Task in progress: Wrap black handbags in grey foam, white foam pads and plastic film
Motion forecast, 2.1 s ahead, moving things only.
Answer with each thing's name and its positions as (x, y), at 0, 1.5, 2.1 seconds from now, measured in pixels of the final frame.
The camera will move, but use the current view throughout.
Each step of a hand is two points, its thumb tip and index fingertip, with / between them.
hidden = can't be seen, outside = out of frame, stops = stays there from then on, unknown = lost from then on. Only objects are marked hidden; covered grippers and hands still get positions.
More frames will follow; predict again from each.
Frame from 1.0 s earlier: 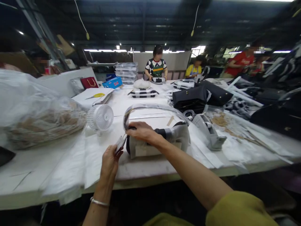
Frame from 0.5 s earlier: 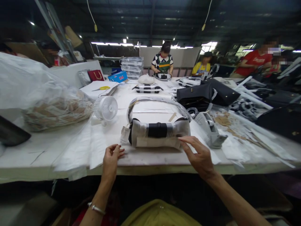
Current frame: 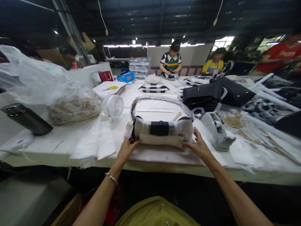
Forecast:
right hand: (182, 141)/(193, 127) (187, 147)/(189, 137) (188, 148)/(187, 141)

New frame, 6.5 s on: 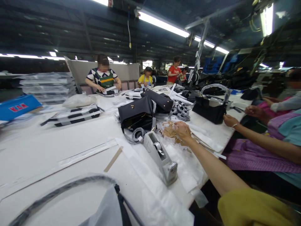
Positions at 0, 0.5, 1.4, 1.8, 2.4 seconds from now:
coiled strap in plastic film: hidden (182, 113) (126, 159) outside (54, 206)
right hand: (176, 126)/(174, 125) (182, 118)/(182, 115) unknown

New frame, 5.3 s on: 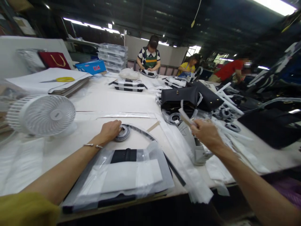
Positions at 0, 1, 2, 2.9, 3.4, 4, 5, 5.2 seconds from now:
small white foam strip: (186, 117) (163, 127) (121, 128) (119, 136) (121, 133) (117, 127) (118, 128) (120, 126)
right hand: (193, 127)/(191, 126) (162, 137)/(161, 138) (121, 130)/(123, 129) (121, 141)/(119, 144) (123, 137)/(119, 139) (120, 129)/(116, 131) (118, 130)/(116, 134) (120, 131)/(117, 134)

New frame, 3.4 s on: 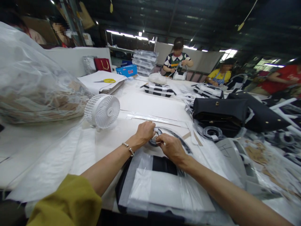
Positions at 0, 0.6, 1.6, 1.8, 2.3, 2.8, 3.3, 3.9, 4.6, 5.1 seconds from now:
coiled strap in plastic film: (156, 137) (155, 140) (155, 141) (155, 141) (155, 141) (155, 141) (156, 142) (156, 145) stops
small white foam strip: (157, 137) (152, 130) (154, 131) (155, 129) (153, 131) (152, 129) (155, 133) (155, 134) stops
left hand: (153, 131)/(153, 129) (153, 132)/(152, 130) (157, 129)/(153, 131) (156, 128)/(151, 131) (154, 130)/(150, 133) (153, 130)/(149, 132) (156, 130)/(152, 131) (156, 137)/(155, 136) (154, 138)/(153, 134) (153, 137)/(153, 135)
right hand: (159, 141)/(156, 143) (155, 132)/(152, 134) (156, 134)/(154, 137) (157, 134)/(153, 137) (155, 131)/(154, 128) (155, 134)/(151, 133) (158, 134)/(154, 133) (155, 136)/(156, 135) (155, 137)/(155, 135) (161, 136)/(160, 136)

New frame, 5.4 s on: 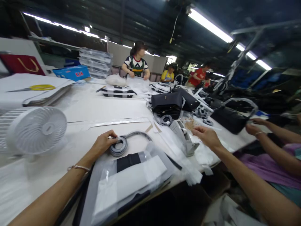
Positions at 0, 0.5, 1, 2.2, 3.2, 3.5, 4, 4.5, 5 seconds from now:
black handbag wrapped in foam and film: (127, 179) (127, 179) (127, 179) (127, 179) (127, 179) (127, 179) (127, 179) (135, 176) (119, 113)
coiled strap in plastic film: (118, 146) (118, 146) (121, 145) (121, 149) (119, 149) (120, 148) (124, 143) (124, 143) (106, 92)
small white foam strip: (118, 139) (118, 139) (119, 139) hidden hidden hidden (122, 138) (122, 138) (106, 86)
left hand: (121, 139)/(116, 139) (120, 139)/(116, 138) (118, 141)/(116, 139) (116, 142)/(116, 140) (116, 141)/(113, 139) (117, 139)/(113, 135) (81, 161)/(80, 162) (104, 152)/(101, 154) (91, 95)/(92, 96)
right hand: (191, 130)/(191, 132) (196, 140)/(196, 142) (194, 146)/(194, 146) (114, 140)/(118, 139) (115, 139)/(116, 141) (119, 143)/(118, 139) (150, 135)/(152, 133) (152, 152)/(155, 155) (136, 107)/(138, 105)

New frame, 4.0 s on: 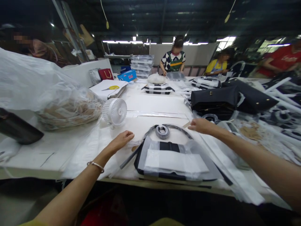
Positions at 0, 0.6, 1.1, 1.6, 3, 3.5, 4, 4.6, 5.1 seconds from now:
black handbag wrapped in foam and film: (173, 159) (172, 158) (160, 104) (159, 90) hidden (155, 90) (156, 94) (159, 110) (161, 110)
coiled strap in plastic film: (162, 131) (162, 131) (151, 88) (157, 82) (154, 83) (154, 83) (152, 92) (149, 108) (150, 110)
small white foam strip: (161, 127) (161, 127) (151, 83) (157, 79) hidden hidden (150, 88) (147, 101) (149, 101)
left hand: (136, 134)/(134, 135) (148, 134)/(146, 134) (141, 90)/(141, 91) (146, 88)/(143, 86) (148, 99)/(149, 99) (148, 94)/(148, 95) (153, 103)/(155, 103) (146, 121)/(151, 118) (151, 118)/(152, 120)
right hand: (188, 130)/(190, 128) (189, 144)/(192, 150) (174, 101)/(177, 99) (170, 94)/(173, 92) unknown

